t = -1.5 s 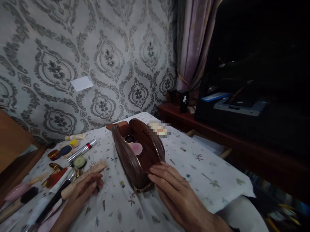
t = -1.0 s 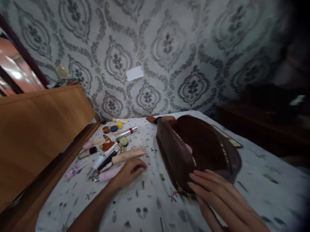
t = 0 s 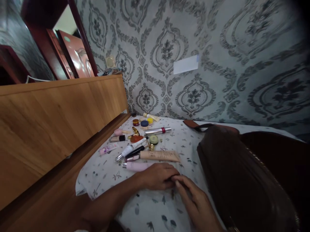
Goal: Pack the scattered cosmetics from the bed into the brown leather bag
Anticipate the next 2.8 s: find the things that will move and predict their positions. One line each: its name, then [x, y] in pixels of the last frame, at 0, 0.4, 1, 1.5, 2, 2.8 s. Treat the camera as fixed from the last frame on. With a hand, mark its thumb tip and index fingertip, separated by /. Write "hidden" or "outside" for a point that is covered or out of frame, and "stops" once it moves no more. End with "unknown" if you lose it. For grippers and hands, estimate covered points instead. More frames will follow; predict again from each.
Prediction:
left hand: [176, 184]/[177, 181] [172, 174]/[174, 172] [158, 161]/[157, 155] [157, 160]/[155, 155] [160, 158]/[155, 154] [126, 133]/[124, 131]
right hand: [177, 182]/[172, 180] [179, 178]/[175, 179] [181, 177]/[176, 179] stops

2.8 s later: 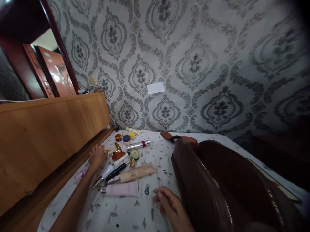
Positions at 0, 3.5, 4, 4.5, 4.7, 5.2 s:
cream jar with navy lid: [126, 139] [127, 139] [127, 139] [134, 143] [145, 160] [155, 183]
left hand: [106, 150]/[105, 148] [128, 142]/[127, 136] [129, 143]/[128, 136] [130, 139]/[133, 139] [138, 153]/[142, 156] [147, 179]/[150, 170]

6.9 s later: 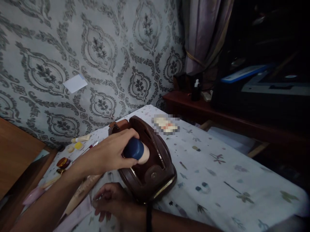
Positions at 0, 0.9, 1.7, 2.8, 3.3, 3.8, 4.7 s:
cream jar with navy lid: [137, 151] [138, 160] [147, 164] [146, 161] [141, 162] [141, 162] hidden
left hand: [134, 158]/[138, 144] [136, 167]/[134, 157] [138, 165]/[142, 163] [137, 163]/[142, 160] [110, 149]/[115, 142] [97, 180]/[103, 175] [112, 195]/[110, 187]
right hand: [86, 206]/[95, 201] [88, 204]/[95, 202] [88, 202]/[95, 205] [89, 204]/[94, 207] [88, 202]/[95, 206] [87, 203]/[96, 209] [80, 214]/[95, 218]

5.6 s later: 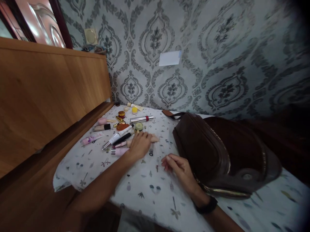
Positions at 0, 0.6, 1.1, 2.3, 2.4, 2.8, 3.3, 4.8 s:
beige cosmetic tube: [149, 139] [147, 139] [150, 139] [156, 144] [155, 144] [149, 144] [149, 144] [135, 140]
small green jar: [139, 128] [139, 128] [139, 128] [139, 128] [139, 128] [139, 128] [139, 128] [158, 144]
left hand: [150, 142]/[152, 140] [147, 141]/[144, 138] [147, 144]/[147, 137] [145, 125]/[144, 126] [143, 125]/[143, 128] [136, 132]/[133, 138] [137, 128]/[136, 127] [167, 152]/[166, 140]
right hand: [165, 156]/[162, 165] [160, 159]/[160, 171] [164, 145]/[164, 144] [167, 145]/[159, 146] [167, 146]/[161, 146] [161, 152]/[161, 144] [161, 155]/[158, 150] [167, 150]/[166, 138]

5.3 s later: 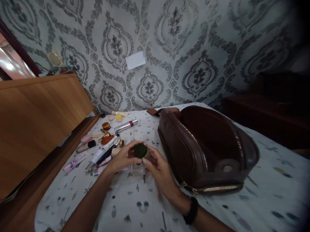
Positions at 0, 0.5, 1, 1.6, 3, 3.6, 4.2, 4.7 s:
small green jar: [141, 151] [142, 151] [145, 153] [142, 155] [189, 114] [188, 124] hidden hidden
left hand: [142, 162]/[144, 143] [139, 154]/[141, 145] [141, 153]/[144, 146] [137, 153]/[138, 148] [175, 132]/[180, 126] [168, 135]/[176, 129] stops
right hand: [144, 158]/[144, 145] [143, 159]/[144, 147] [143, 158]/[144, 149] [137, 162]/[138, 147] [192, 110]/[186, 109] [187, 132]/[186, 126] [189, 143]/[182, 135] [188, 145]/[183, 136]

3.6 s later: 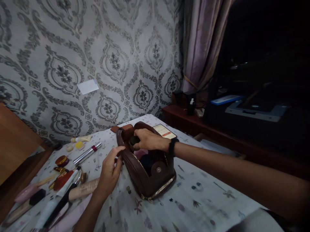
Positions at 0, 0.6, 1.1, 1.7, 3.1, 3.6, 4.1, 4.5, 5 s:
dark red jar with gold lid: [62, 161] [62, 161] [62, 161] [62, 161] [62, 161] [63, 159] [60, 156] [89, 168] [96, 178]
left hand: [120, 155]/[126, 147] [121, 156]/[126, 148] [122, 156]/[126, 149] [122, 157]/[126, 147] [82, 165]/[86, 158] [66, 158]/[61, 156] [65, 153]/[62, 152] [83, 170]/[88, 160] [90, 183]/[95, 169]
right hand: [135, 147]/[135, 141] [139, 155]/[135, 149] [139, 157]/[136, 149] [136, 139]/[134, 140] [97, 200]/[90, 193] [93, 188]/[93, 194] [93, 188]/[93, 195] [96, 181]/[96, 178] [97, 180]/[97, 182]

